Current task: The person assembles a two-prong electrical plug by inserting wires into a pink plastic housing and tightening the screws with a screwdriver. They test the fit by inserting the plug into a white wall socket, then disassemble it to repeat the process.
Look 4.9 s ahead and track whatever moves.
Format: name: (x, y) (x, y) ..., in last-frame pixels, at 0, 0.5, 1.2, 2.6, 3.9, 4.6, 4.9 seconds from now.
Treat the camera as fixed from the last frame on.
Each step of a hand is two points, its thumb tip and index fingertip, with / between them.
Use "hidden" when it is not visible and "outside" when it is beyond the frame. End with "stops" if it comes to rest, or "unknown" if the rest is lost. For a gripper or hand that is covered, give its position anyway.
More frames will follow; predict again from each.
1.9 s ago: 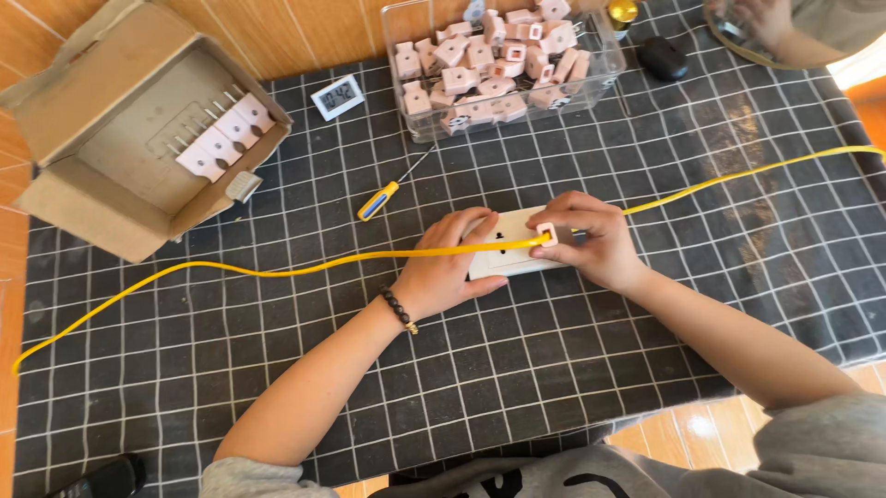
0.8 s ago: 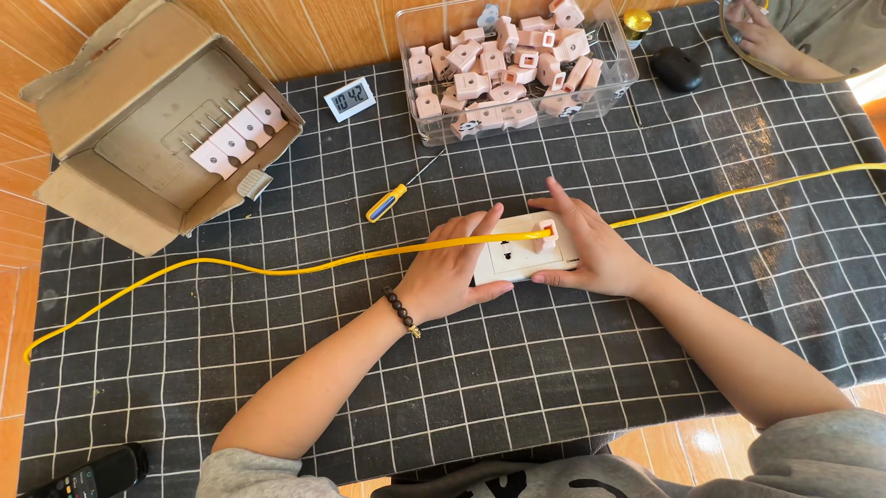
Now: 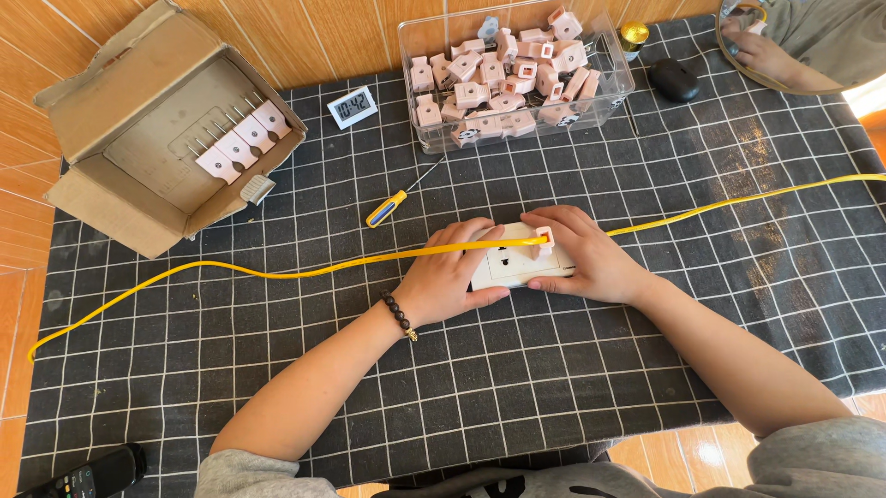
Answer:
right hand: (530, 289)/(525, 215) (531, 290)/(538, 194) (530, 288)/(524, 218) (531, 289)/(524, 217) (531, 290)/(532, 201) (531, 290)/(529, 212) (532, 290)/(530, 210)

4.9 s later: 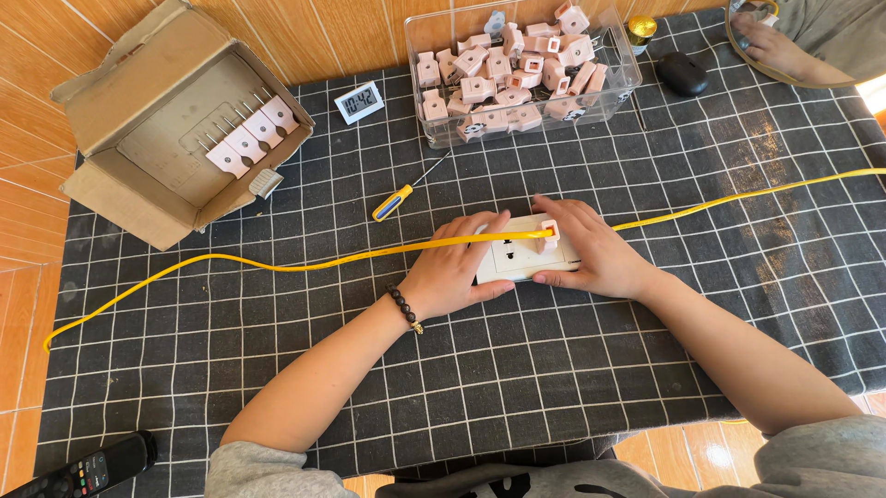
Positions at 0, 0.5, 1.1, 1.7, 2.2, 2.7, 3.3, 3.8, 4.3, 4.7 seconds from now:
white wall socket: (521, 248) (521, 250) (522, 250) (523, 258) (580, 249) (744, 201) stops
long yellow cable: (288, 268) (288, 268) (288, 268) (282, 268) (263, 264) (256, 252) (282, 265) (287, 275) stops
yellow and blue screwdriver: (406, 191) (406, 191) (406, 191) (406, 191) (406, 191) (406, 191) (406, 191) (414, 198) (470, 223) (468, 224)
pink plug housing body: (547, 235) (547, 235) (547, 235) (539, 267) (525, 251) (521, 231) (534, 206) stops
left hand: (508, 285)/(509, 214) (509, 285)/(511, 215) (509, 286)/(510, 220) (526, 315)/(557, 287) (522, 303)/(547, 267) (522, 286)/(525, 224) (506, 297)/(525, 273) (404, 215)/(415, 187) (460, 236)/(475, 222) (455, 237)/(478, 223)
right hand: (537, 284)/(535, 203) (535, 282)/(530, 212) (535, 281)/(530, 215) (533, 291)/(531, 222) (580, 287)/(609, 201) (648, 220)/(700, 168) (546, 195)/(530, 179) (555, 190)/(528, 172) (558, 192)/(532, 172) (553, 197)/(531, 174)

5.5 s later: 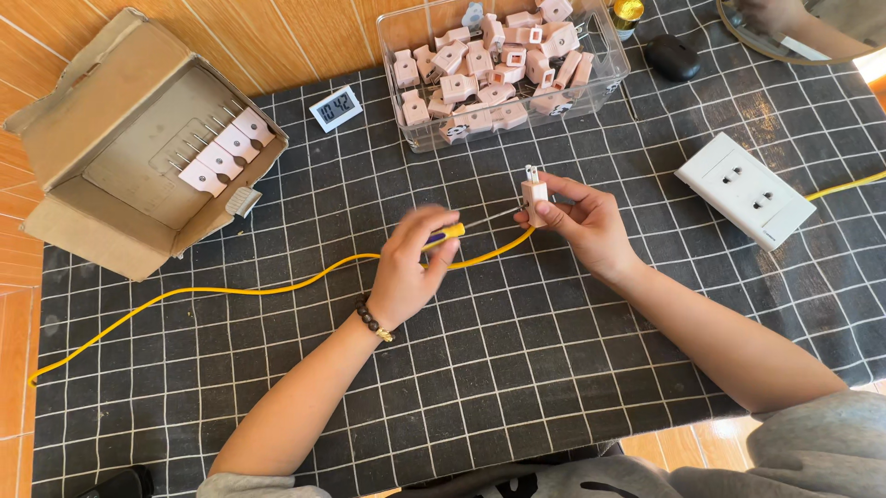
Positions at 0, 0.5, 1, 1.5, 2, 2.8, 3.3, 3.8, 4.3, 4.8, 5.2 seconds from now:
pink plug housing body: (536, 202) (534, 206) (535, 209) (533, 211) (534, 213) (536, 213) (535, 219) (533, 218) (537, 215) (535, 218) (548, 219)
right hand: (536, 207)/(531, 176) (534, 207)/(530, 180) (532, 210)/(528, 183) (531, 211)/(528, 185) (529, 212)/(527, 186) (530, 208)/(527, 183) (527, 213)/(522, 188) (527, 213)/(523, 187) (528, 210)/(523, 184) (524, 211)/(519, 188) (531, 207)/(523, 201)

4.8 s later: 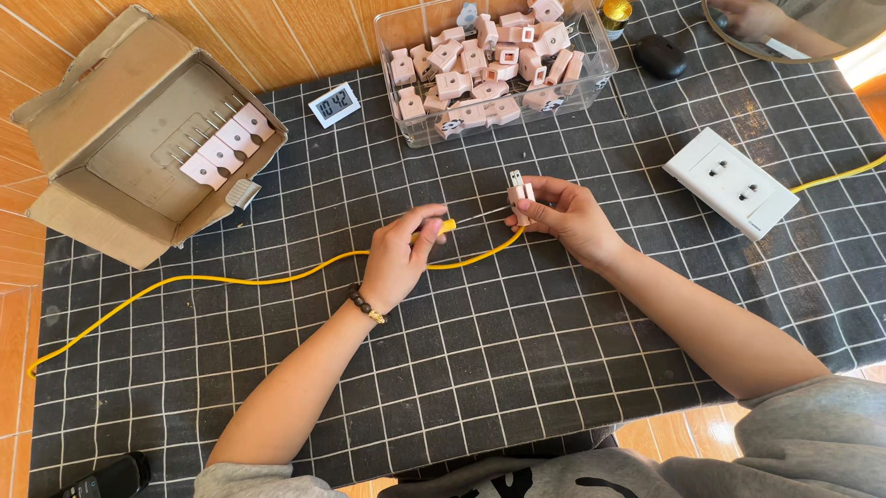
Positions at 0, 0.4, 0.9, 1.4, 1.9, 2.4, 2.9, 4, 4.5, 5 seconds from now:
yellow and blue screwdriver: (447, 225) (441, 214) (457, 258) (460, 268) (456, 265) (455, 265) (455, 265) (463, 271) (452, 242) (456, 232)
pink plug housing body: (523, 202) (537, 206) (541, 211) (548, 182) (551, 168) (580, 142) (605, 141) stops
pink plug housing cover: hidden (551, 230) (551, 235) hidden hidden hidden (624, 157) stops
left hand: (437, 220)/(446, 208) (437, 217)/(441, 199) (471, 260)/(478, 245) (473, 268)/(482, 257) (469, 261)/(479, 250) (469, 259)/(479, 249) (469, 258)/(478, 250) (474, 263)/(483, 254) (459, 251)/(448, 214) (452, 239)/(460, 234)
right hand: (516, 203)/(511, 181) (524, 200)/(516, 194) (528, 194)/(520, 197) (557, 165)/(536, 174) (552, 175)/(540, 155) (545, 182)/(564, 126) (515, 224)/(503, 178) (539, 188)/(520, 185) (544, 193)/(531, 187) (542, 199)/(528, 191)

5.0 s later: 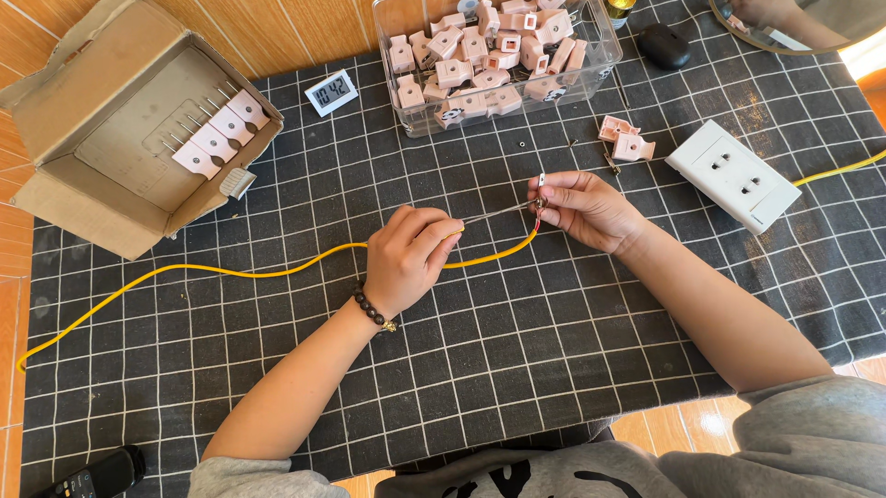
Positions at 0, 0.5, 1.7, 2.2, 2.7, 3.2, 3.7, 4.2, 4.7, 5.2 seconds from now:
long yellow cable: (273, 274) (271, 270) (270, 268) (270, 266) (248, 254) (223, 223) stops
yellow and blue screwdriver: (457, 224) (451, 226) (457, 223) (455, 240) (456, 249) (426, 220) (473, 288) (463, 273) (458, 269) (450, 273)
pink plug housing body: (616, 129) (616, 129) (616, 129) (616, 129) (616, 129) (616, 129) (616, 129) (616, 129) (608, 138) (497, 263)
pink plug housing cover: (633, 147) (633, 147) (633, 147) (633, 147) (633, 147) (633, 147) (633, 147) (626, 146) (622, 138) (618, 131)
metal plug prong: (540, 192) (536, 197) (541, 191) (538, 191) (551, 182) (534, 195) (498, 265) (493, 260) stops
left hand: (453, 231)/(461, 226) (441, 224)/(456, 214) (450, 229)/(465, 212) (468, 246)/(463, 228) (456, 245)/(452, 235) (420, 216)/(419, 181) (484, 267)/(501, 257) (478, 257)/(487, 252) stops
right hand: (544, 192)/(530, 183) (533, 197)/(531, 188) (535, 191)/(535, 185) (538, 188)/(534, 182) (564, 161)/(550, 165) (540, 188)/(528, 185) (500, 268)/(489, 252) (614, 161)/(628, 118) (605, 153)/(620, 130) (503, 273)/(487, 260)

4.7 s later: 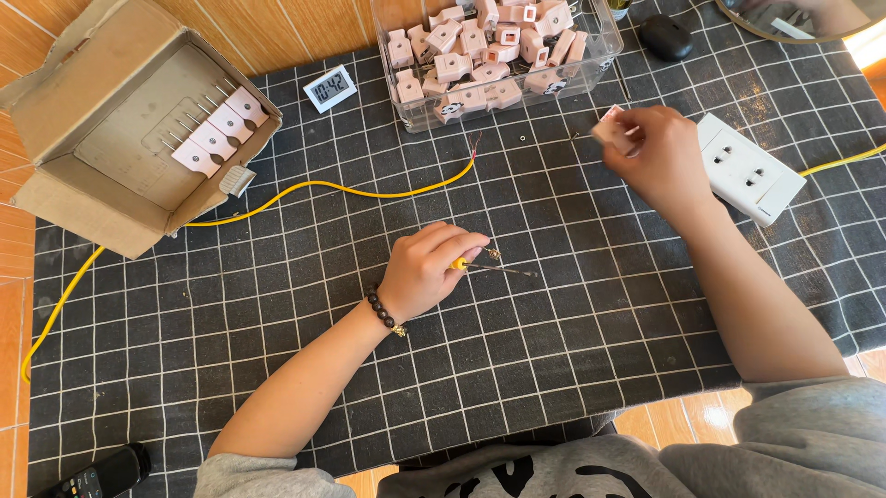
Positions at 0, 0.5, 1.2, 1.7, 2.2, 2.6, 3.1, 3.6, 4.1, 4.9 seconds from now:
yellow and blue screwdriver: (460, 264) (452, 268) (467, 275) (462, 217) (469, 223) (470, 225) (469, 223) (468, 225) (469, 232) (460, 218)
pink plug housing body: (611, 129) (506, 254) (505, 260) (540, 182) (542, 181) (541, 182) (542, 191) (540, 193) (542, 196) (602, 142)
metal plug prong: (491, 252) (497, 251) (496, 252) (531, 170) (531, 170) (532, 170) (528, 178) (527, 180) (527, 182) hidden
left hand: (477, 247)/(487, 244) (477, 247)/(487, 247) (475, 249)/(485, 251) (458, 223)/(459, 204) (464, 235)/(469, 213) (468, 237)/(475, 216) (460, 236)/(474, 224) (462, 237)/(481, 218) (462, 241)/(475, 217) (447, 221)/(451, 194)
right hand: (608, 146)/(622, 123) (505, 268)/(489, 255) (498, 266)/(487, 258) (534, 190)/(530, 172) (535, 191)/(532, 171) (534, 191)/(533, 170) (536, 198)/(536, 175) (534, 202)/(533, 179) (534, 203)/(532, 179) (598, 143)/(594, 147)

